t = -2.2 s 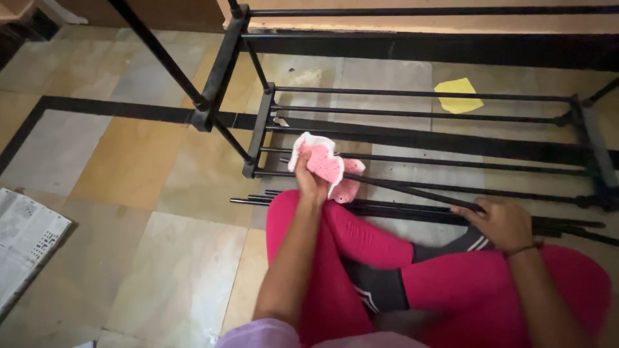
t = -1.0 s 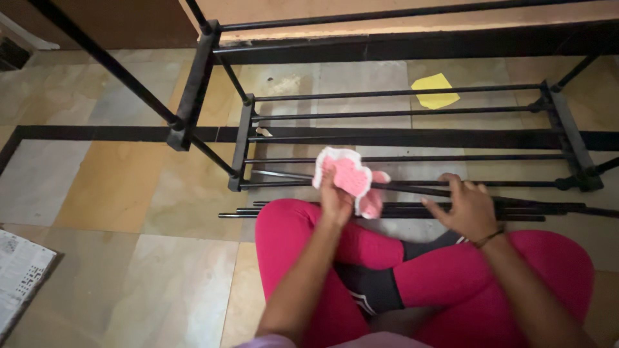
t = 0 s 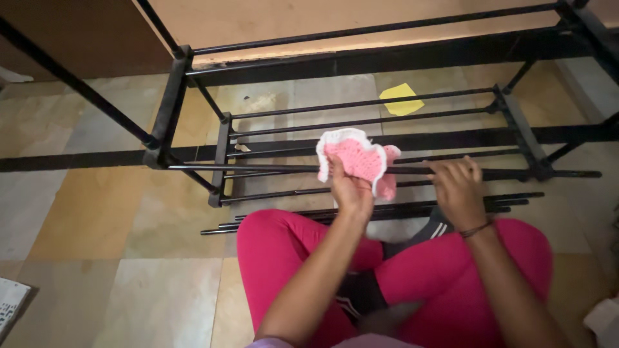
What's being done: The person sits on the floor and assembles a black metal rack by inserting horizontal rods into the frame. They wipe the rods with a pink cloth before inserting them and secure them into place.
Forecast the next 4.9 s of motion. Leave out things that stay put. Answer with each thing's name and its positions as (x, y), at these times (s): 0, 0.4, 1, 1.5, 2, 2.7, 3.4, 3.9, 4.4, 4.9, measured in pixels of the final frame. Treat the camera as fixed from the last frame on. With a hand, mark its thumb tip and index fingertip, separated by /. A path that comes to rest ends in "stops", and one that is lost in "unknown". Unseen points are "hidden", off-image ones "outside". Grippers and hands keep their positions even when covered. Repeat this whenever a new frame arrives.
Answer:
pink crocheted cloth with white edge: (358, 160) (438, 155) (385, 61) (391, 188) (361, 195) (258, 189) (263, 184) (273, 184) (288, 187) (284, 188)
black metal rod: (387, 170) (416, 155) (383, 21) (406, 182) (448, 190) (440, 192) (444, 187) (427, 183) (426, 187) (430, 191)
left hand: (332, 157)/(343, 145) (409, 141)/(419, 131) (379, 36)/(371, 39) (419, 190)/(414, 177) (387, 199)/(378, 186) (295, 187)/(288, 179) (255, 173)/(248, 170) (240, 183)/(260, 169) (265, 181)/(282, 168) (260, 183)/(269, 173)
right hand: (436, 178)/(429, 163) (502, 177)/(501, 160) (451, 167)/(449, 147) (482, 173)/(457, 170) (568, 189)/(543, 187) (591, 201)/(573, 187) (595, 201)/(581, 190) (584, 199)/(561, 198) (574, 196)/(555, 193) (569, 193)/(543, 191)

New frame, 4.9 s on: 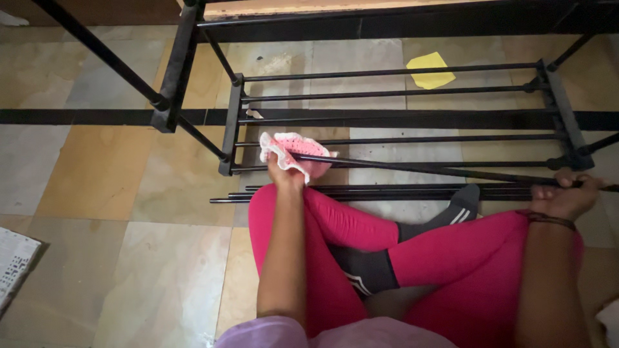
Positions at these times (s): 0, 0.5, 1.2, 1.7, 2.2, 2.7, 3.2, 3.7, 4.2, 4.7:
pink crocheted cloth with white edge: (296, 157) (288, 160) (290, 157) (342, 161) (399, 158) (394, 187) (333, 189) (327, 209) (355, 192) (352, 205)
black metal rod: (455, 172) (459, 176) (459, 169) (443, 166) (390, 147) (418, 166) (444, 175) (460, 172) (426, 173) (415, 182)
left hand: (271, 150)/(281, 140) (264, 150)/(277, 147) (273, 143)/(282, 137) (327, 145)/(337, 140) (389, 141)/(395, 134) (391, 173)/(398, 176) (341, 170)/(327, 172) (330, 188)/(322, 183) (373, 177)/(368, 166) (373, 186)/(367, 181)
right hand: (608, 185)/(579, 180) (612, 183)/(580, 179) (614, 188)/(586, 183) (541, 166)/(517, 167) (495, 162)/(465, 172) (543, 173)/(519, 169) (525, 166)/(513, 169) (547, 153)/(527, 149) (505, 168)/(493, 167) (486, 170)/(475, 176)

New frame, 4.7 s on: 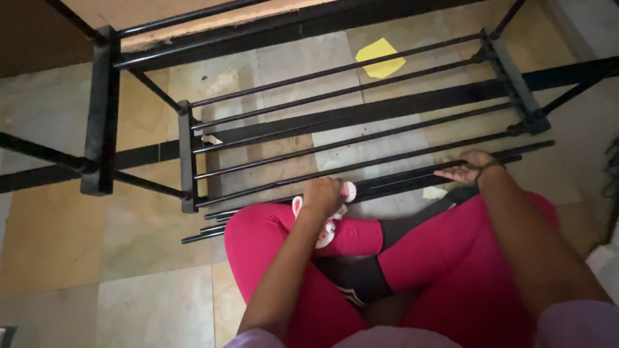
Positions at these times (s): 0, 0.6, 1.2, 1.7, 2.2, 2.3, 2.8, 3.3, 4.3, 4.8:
pink crocheted cloth with white edge: (327, 217) (323, 216) (317, 220) (316, 219) (319, 223) (319, 223) (319, 222) (322, 216) (447, 161) (446, 170)
black metal rod: (385, 180) (379, 180) (369, 179) (366, 180) (361, 183) (362, 183) (355, 185) (353, 188) (379, 177) (379, 177)
left hand: (343, 194)/(337, 190) (339, 191)/(330, 192) (328, 188)/(327, 187) (327, 186)/(328, 187) (332, 192)/(330, 193) (333, 190)/(333, 190) (334, 190)/(333, 187) (345, 186)/(337, 179) (450, 130)/(454, 127) (445, 148)/(438, 130)
right hand: (450, 153)/(442, 161) (440, 153)/(430, 170) (508, 147)/(516, 153) (499, 141)/(529, 142) (502, 147)/(504, 143) (493, 151)/(500, 148) (496, 151)/(502, 145) (485, 151)/(487, 150) (484, 127)/(482, 104) (451, 154)/(462, 138)

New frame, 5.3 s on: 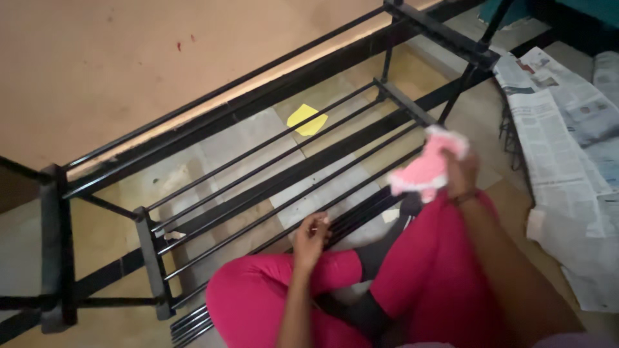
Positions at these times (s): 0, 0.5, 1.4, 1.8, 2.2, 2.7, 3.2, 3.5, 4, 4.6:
pink crocheted cloth with white edge: (428, 166) (489, 155) (453, 180) stops
black metal rod: (295, 227) (295, 227) (295, 227) (332, 192) (333, 196) (334, 200) (337, 201) (337, 201) (337, 213) (325, 211)
left hand: (325, 223)/(325, 219) (330, 235)/(328, 231) (395, 185)/(389, 164) (425, 162)/(410, 143) (421, 148)/(408, 159) (423, 143)/(418, 153) (416, 160)/(412, 145) (425, 149)/(413, 150) (428, 146)/(419, 165) (340, 256)/(337, 241)
right hand: (442, 150)/(451, 144) (481, 154)/(473, 149) (451, 133)/(441, 139) (442, 138)/(435, 149) (444, 139)/(437, 147) (446, 139)/(437, 143) (442, 138)/(434, 147) (444, 136)/(436, 142) (443, 138)/(436, 143) (418, 144)/(426, 140)

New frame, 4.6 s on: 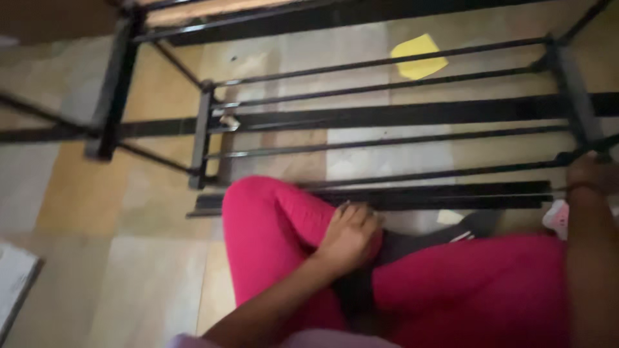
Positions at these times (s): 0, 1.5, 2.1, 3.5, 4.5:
black metal rod: (387, 179) (392, 180) (369, 174) (371, 185) (374, 187)
left hand: (374, 232)/(380, 216) (386, 179)/(377, 184) (363, 173)/(339, 190) (355, 184)/(334, 197) (357, 185)/(338, 191)
right hand: (568, 157)/(584, 157) (542, 149)/(558, 154) (495, 135)/(510, 139) (366, 174)/(397, 194) (364, 177)/(380, 188)

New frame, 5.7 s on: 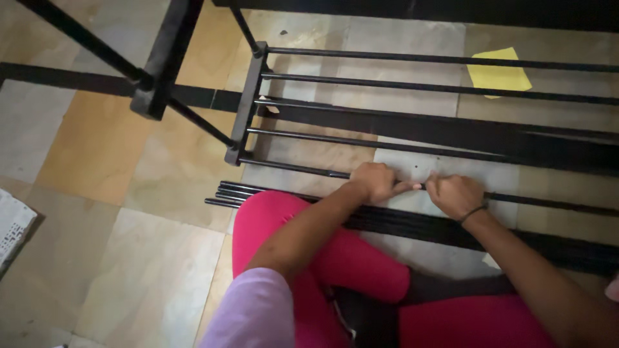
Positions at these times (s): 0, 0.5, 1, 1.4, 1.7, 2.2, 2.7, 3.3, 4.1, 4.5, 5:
black metal rod: (433, 189) (434, 184) (415, 176) (415, 176) (415, 176) (415, 176) (415, 176) (394, 172) (390, 174) (382, 172) (380, 174)
left hand: (417, 189)/(389, 190) (410, 184)/(397, 166) (272, 227)/(266, 221) (185, 232)/(185, 229) (156, 242)/(161, 241) (189, 184)/(168, 169) (249, 133)/(232, 135) (247, 123)/(244, 133) (250, 125)/(245, 135) (246, 130)/(232, 123) (254, 150)/(243, 132)
right hand: (430, 179)/(438, 190) (431, 179)/(439, 183) (433, 187)/(438, 159) (411, 203)/(408, 179) (354, 167)/(353, 141) (330, 209)/(329, 186) (322, 206)/(317, 173) (260, 161)/(257, 152) (267, 164)/(272, 156) (264, 165)/(272, 160) (273, 165)/(267, 151)

